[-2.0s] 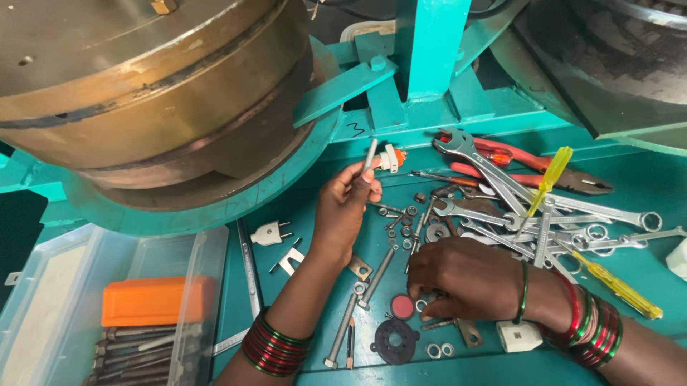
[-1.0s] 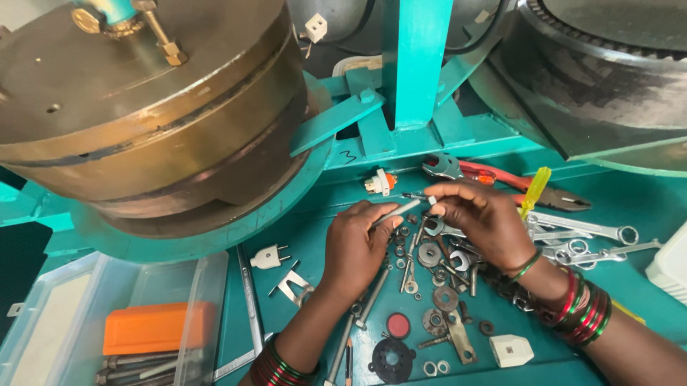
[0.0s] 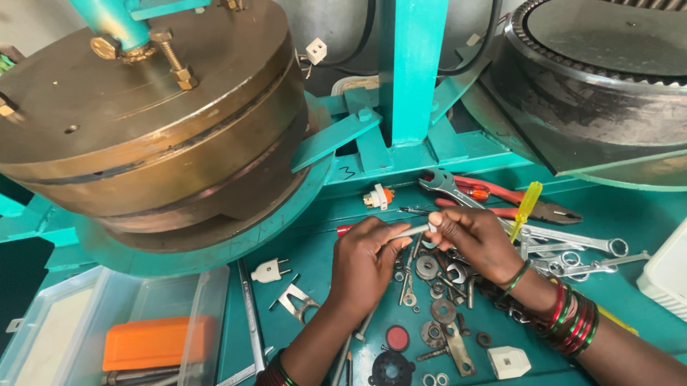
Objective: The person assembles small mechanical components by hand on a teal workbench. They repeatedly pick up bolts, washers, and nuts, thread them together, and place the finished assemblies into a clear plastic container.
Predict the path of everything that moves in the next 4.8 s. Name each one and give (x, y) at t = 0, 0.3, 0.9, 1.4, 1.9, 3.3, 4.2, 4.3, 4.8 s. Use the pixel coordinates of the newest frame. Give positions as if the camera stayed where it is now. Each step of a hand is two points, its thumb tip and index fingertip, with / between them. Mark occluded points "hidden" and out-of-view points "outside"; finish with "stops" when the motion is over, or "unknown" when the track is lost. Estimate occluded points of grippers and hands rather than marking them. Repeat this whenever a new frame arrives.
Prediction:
silver hex nut: (432, 226) (426, 221) (422, 221) (418, 218) (416, 218) (418, 225) stops
left hand: (406, 242)/(408, 224) (400, 236)/(401, 219) (398, 233)/(397, 219) (395, 231)/(395, 218) (394, 231)/(394, 217) (402, 235)/(397, 223) stops
right hand: (438, 223)/(431, 231) (451, 212)/(435, 211) (440, 220)/(429, 236) (434, 232)/(425, 236) (431, 240)/(427, 228) (421, 250)/(422, 238) (422, 250)/(423, 237) (423, 252)/(420, 226) (432, 239)/(423, 221)

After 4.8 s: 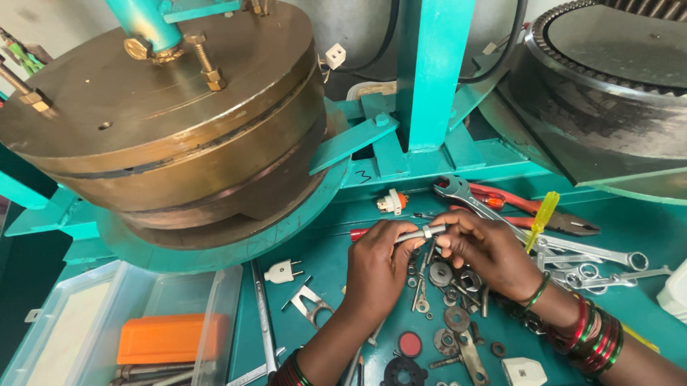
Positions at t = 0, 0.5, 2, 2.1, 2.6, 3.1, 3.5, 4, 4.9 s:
silver hex nut: (427, 232) (421, 244) stops
left hand: (421, 239)/(412, 228) (413, 235)/(405, 222) (427, 246)/(414, 223) (420, 237)/(415, 221) (421, 238)/(410, 220) (432, 248)/(410, 216) (428, 245)/(407, 212) (430, 249)/(410, 214) (427, 250)/(407, 215)
right hand: (444, 244)/(434, 226) (443, 250)/(432, 236) (444, 241)/(435, 227) (445, 242)/(434, 227) (446, 241)/(434, 227) (448, 239)/(436, 224) (449, 237)/(437, 221) (452, 236)/(440, 221) (454, 234)/(442, 219)

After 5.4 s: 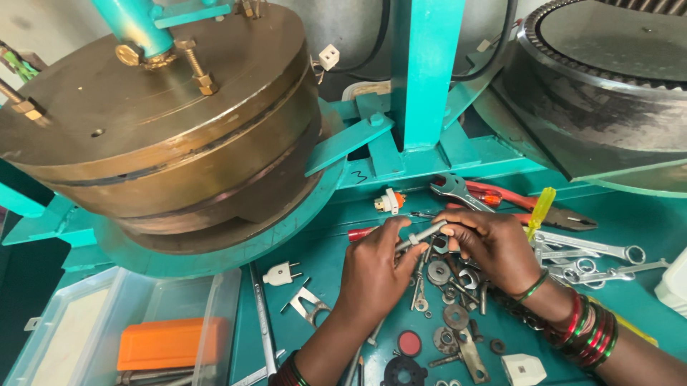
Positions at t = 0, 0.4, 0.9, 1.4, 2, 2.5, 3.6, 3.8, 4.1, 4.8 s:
left hand: (424, 246)/(406, 223) (424, 245)/(403, 217) (421, 245)/(404, 217) (406, 236)/(407, 220) (423, 249)/(409, 225) (422, 247)/(406, 216) (413, 234)/(403, 213) (418, 238)/(403, 211) (423, 240)/(403, 208) (408, 233)/(401, 204)
right hand: (455, 231)/(440, 216) (456, 231)/(442, 216) (453, 228)/(440, 211) (442, 239)/(438, 223) (445, 243)/(439, 223) (446, 238)/(442, 219) (453, 234)/(447, 214) stops

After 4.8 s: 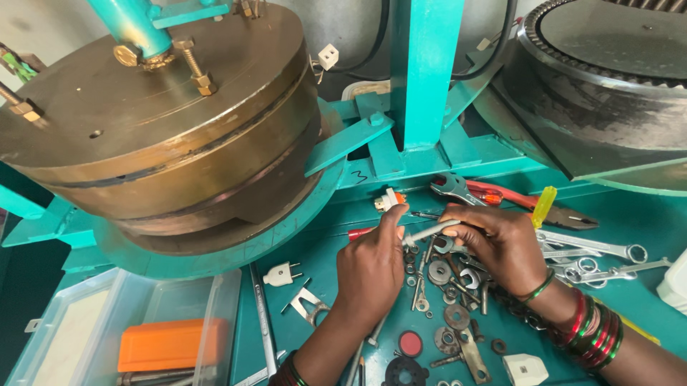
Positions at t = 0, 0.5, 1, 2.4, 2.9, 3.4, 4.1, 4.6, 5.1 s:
left hand: (408, 232)/(402, 203) (416, 236)/(403, 204) (421, 240)/(404, 203) (422, 241)/(411, 208) (423, 245)/(411, 230) (431, 251)/(414, 232) (424, 239)/(401, 257) (425, 240)/(406, 239) (429, 243)/(406, 235)
right hand: (455, 232)/(448, 211) (456, 232)/(450, 210) (459, 230)/(451, 209) (462, 226)/(453, 207) (445, 240)/(443, 218) (446, 247)/(433, 228) (449, 245)/(435, 228) (449, 242)/(438, 224) (448, 241)/(439, 223)

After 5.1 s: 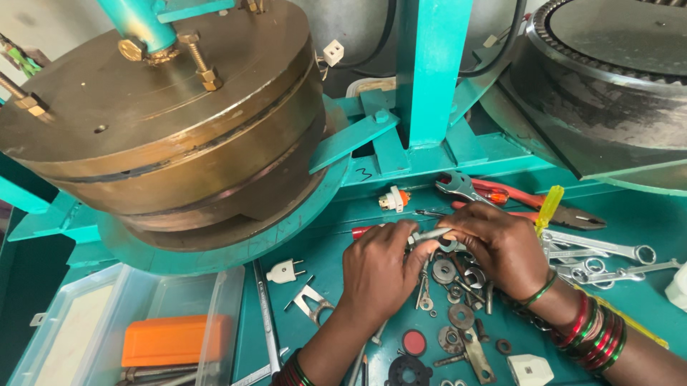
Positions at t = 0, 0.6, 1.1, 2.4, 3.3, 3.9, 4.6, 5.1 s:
long silver bolt: (433, 234) (434, 235) (435, 233) (399, 233) (166, 359) (165, 376) (166, 374) (171, 371)
left hand: (433, 241)/(411, 232) (429, 238)/(411, 237) (432, 243)/(410, 235) (395, 319)/(388, 312) outside outside outside outside
right hand: (453, 239)/(444, 221) (464, 242)/(445, 221) (449, 243)/(443, 215) (427, 221)/(417, 201) (167, 364)/(149, 359) (175, 385)/(166, 385) (211, 384)/(203, 378) (261, 324)/(255, 311)

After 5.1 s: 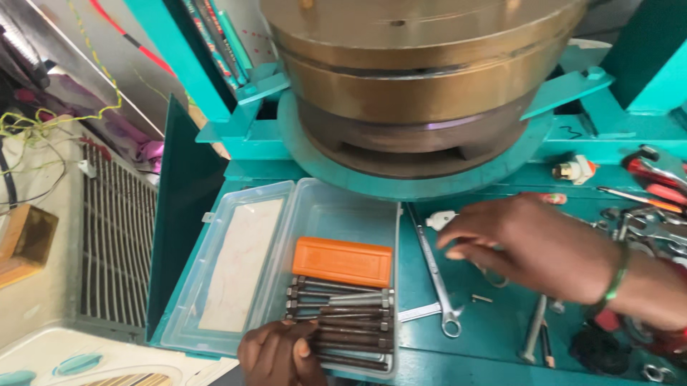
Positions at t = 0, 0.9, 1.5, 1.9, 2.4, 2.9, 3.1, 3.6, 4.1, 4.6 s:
long silver bolt: (577, 278) (577, 278) (577, 278) (584, 261) (615, 171) (591, 188) (587, 193) (565, 187) (565, 192) (571, 194)
black round plastic disc: (597, 348) (597, 348) (597, 348) (597, 348) (601, 351) (589, 257) (620, 219) stops
short pencil stub: (546, 343) (546, 343) (546, 343) (546, 343) (546, 343) (546, 343) (546, 343) (546, 343) (550, 327) (553, 312)
left hand: (301, 335)/(309, 325) (449, 333)/(439, 325) (571, 295)/(562, 279) (585, 265)/(566, 252) (607, 177)/(605, 160) (579, 200)/(584, 176) (577, 203)/(582, 182) (556, 194)/(559, 175) (559, 198)/(561, 179) (566, 197)/(568, 182)
right hand: (457, 257)/(444, 244) (626, 244)/(600, 227) (624, 241)/(610, 235) (626, 246)/(611, 236) (624, 360)/(596, 328) (611, 277)/(592, 256) (629, 228)/(620, 204) (600, 321)/(583, 307) (579, 351)/(540, 332) (583, 335)/(555, 317)

